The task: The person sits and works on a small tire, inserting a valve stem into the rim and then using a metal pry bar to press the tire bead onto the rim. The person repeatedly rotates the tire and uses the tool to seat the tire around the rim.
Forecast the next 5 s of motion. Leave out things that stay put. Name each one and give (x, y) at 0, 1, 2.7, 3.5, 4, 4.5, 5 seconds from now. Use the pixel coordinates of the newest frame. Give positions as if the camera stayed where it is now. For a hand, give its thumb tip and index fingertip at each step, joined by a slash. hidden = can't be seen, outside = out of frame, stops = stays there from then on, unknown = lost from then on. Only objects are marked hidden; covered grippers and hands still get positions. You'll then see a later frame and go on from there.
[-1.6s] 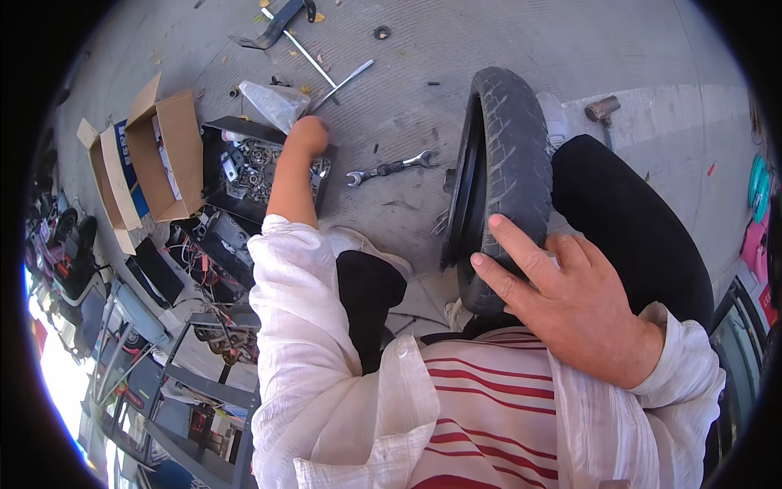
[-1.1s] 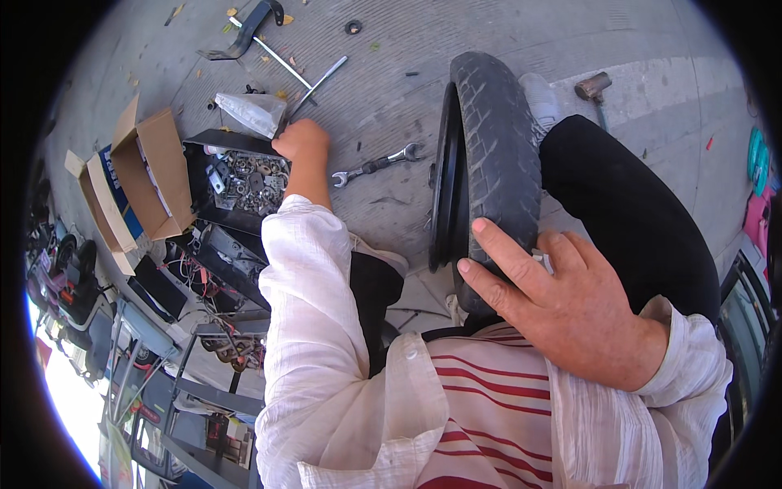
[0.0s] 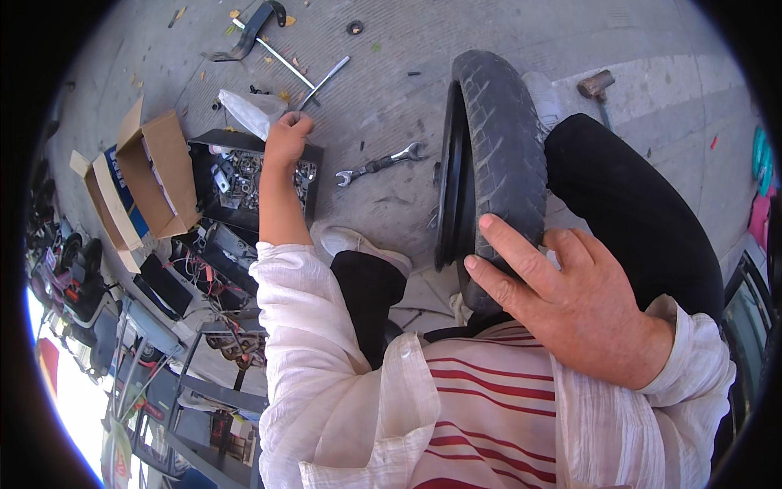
left hand: (310, 122)/(311, 123) (312, 136)/(305, 126) (308, 136)/(298, 130) (367, 142)/(338, 127) (385, 146)/(362, 132) (377, 137)/(371, 131) (378, 131)/(373, 128)

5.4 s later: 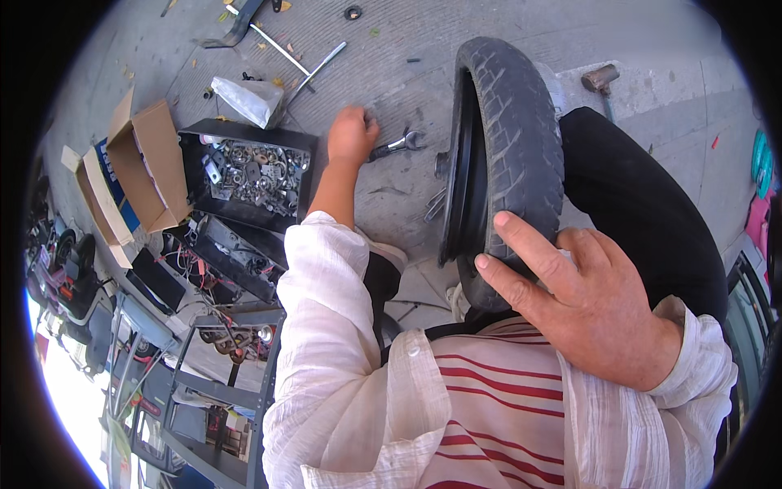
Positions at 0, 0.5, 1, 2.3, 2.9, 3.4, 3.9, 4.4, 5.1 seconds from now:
small black tire on rim: (503, 165) (488, 163) (454, 168) (371, 169) (376, 174) stops
thin silver wire: hidden (294, 139) (197, 418) (215, 437) (286, 426) (319, 396) (331, 392) (404, 400) hidden
left hand: (373, 120)/(366, 117) (296, 134)/(299, 135) (200, 426)/(193, 415) (216, 439)/(222, 434) (276, 437)/(279, 427) (277, 412)/(270, 405) (209, 375)/(211, 365) (176, 235)/(180, 230) (176, 174)/(171, 176)
right hand: (540, 287)/(500, 265) (534, 281)/(503, 257) (491, 261)/(454, 235) (306, 246)/(280, 225) (314, 423)/(300, 422) (331, 384)/(338, 375) (352, 400)/(353, 390) (439, 427)/(426, 415) (355, 68)/(365, 75)

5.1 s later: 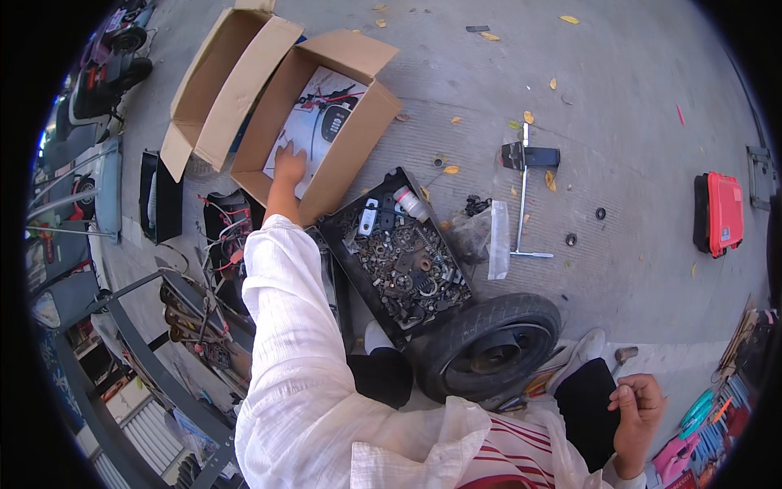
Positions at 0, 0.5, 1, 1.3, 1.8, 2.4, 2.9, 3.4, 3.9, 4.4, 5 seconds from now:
thin silver wire: hidden hidden hidden (585, 474) outside outside outside outside outside stops
looped copper wire: hidden hidden hidden (559, 459) (540, 488) outside outside outside outside outside outside
right hand: (626, 384)/(622, 385) (627, 389)/(624, 387) (622, 442)/(622, 437) (599, 477)/(601, 474) outside outside outside outside outside stops

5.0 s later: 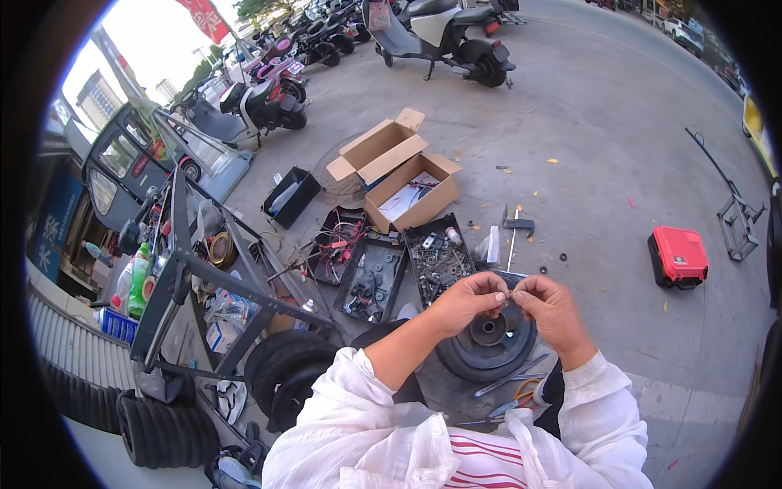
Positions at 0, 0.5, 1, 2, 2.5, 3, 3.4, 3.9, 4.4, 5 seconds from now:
thin silver wire: (511, 295) hidden hidden (497, 294) (497, 295) (498, 299) (497, 299) stops
looped copper wire: (507, 296) (501, 303) (498, 300) (493, 292) (494, 295) (495, 298) (495, 294) (493, 299) stops
left hand: (503, 297)/(506, 294) (496, 308)/(497, 303) (500, 302)/(498, 304) (489, 279)/(487, 301) (491, 295)/(487, 295) (490, 300)/(491, 296) (489, 289)/(491, 295) (487, 300)/(487, 298) (489, 302)/(489, 297) (490, 300)/(488, 305)
right hand: (517, 295)/(515, 299) (512, 303)/(513, 301) (507, 298)/(509, 295) (506, 298)/(510, 293) (503, 295)/(505, 298) (503, 297)/(502, 305) (505, 295)/(509, 292) (501, 298)/(500, 305) stops

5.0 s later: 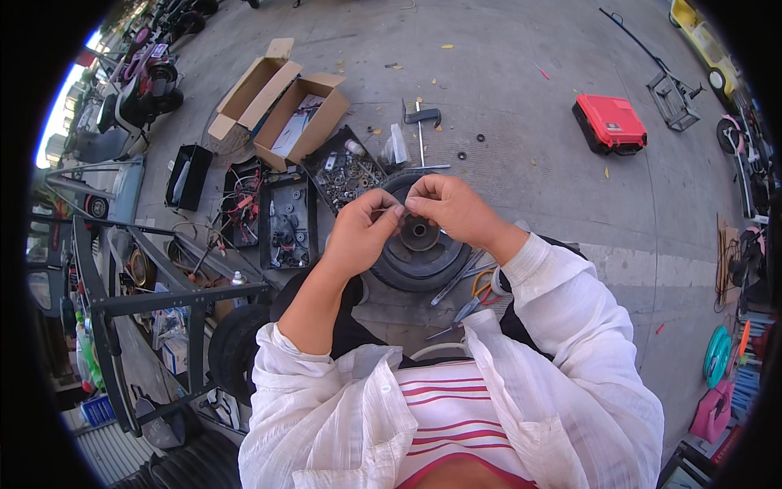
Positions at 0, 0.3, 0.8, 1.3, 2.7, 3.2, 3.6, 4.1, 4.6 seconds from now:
looped copper wire: (397, 208) (397, 190) (396, 195) (399, 195) (404, 205) (404, 213) (405, 211) (411, 204) (408, 212)
left hand: (399, 206)/(399, 213) (381, 193)/(385, 203) (384, 197)/(387, 203) (389, 202)/(388, 197) (403, 210)/(404, 208) (406, 218)/(407, 216) (403, 215)/(397, 211) (400, 212)/(398, 206) (405, 218)/(403, 215)
right hand: (409, 202)/(410, 204) (418, 183)/(416, 174) (411, 201)/(410, 191) (411, 189)/(404, 196) (414, 207)/(414, 202) (416, 214)/(413, 209) (416, 211)/(416, 205) (415, 201)/(418, 206) (417, 209)/(420, 205)

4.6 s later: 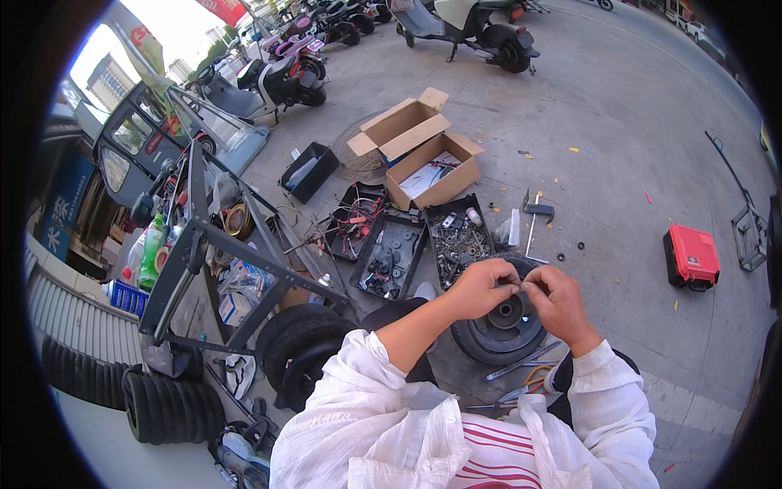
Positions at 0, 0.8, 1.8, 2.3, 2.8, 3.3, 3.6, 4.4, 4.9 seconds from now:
small black tire on rim: (503, 311) (503, 311) (503, 311) (507, 307) (511, 312) (532, 334) (524, 336) (523, 322) (520, 316)
left hand: (515, 291)/(514, 287) (511, 287)/(513, 288) (409, 180)/(408, 192) (469, 272)/(454, 265) (484, 274)/(465, 271) (512, 318)/(499, 297) (497, 334)/(489, 297) (497, 357)/(489, 324) (505, 343)/(497, 311)
right hand: (529, 286)/(532, 284) (527, 287)/(526, 278) (570, 260)/(571, 258) (592, 275)/(595, 269) (591, 291)/(596, 294) (591, 287)/(597, 290) (593, 308)/(599, 307) (515, 359)/(511, 372) (517, 362)/(520, 364)

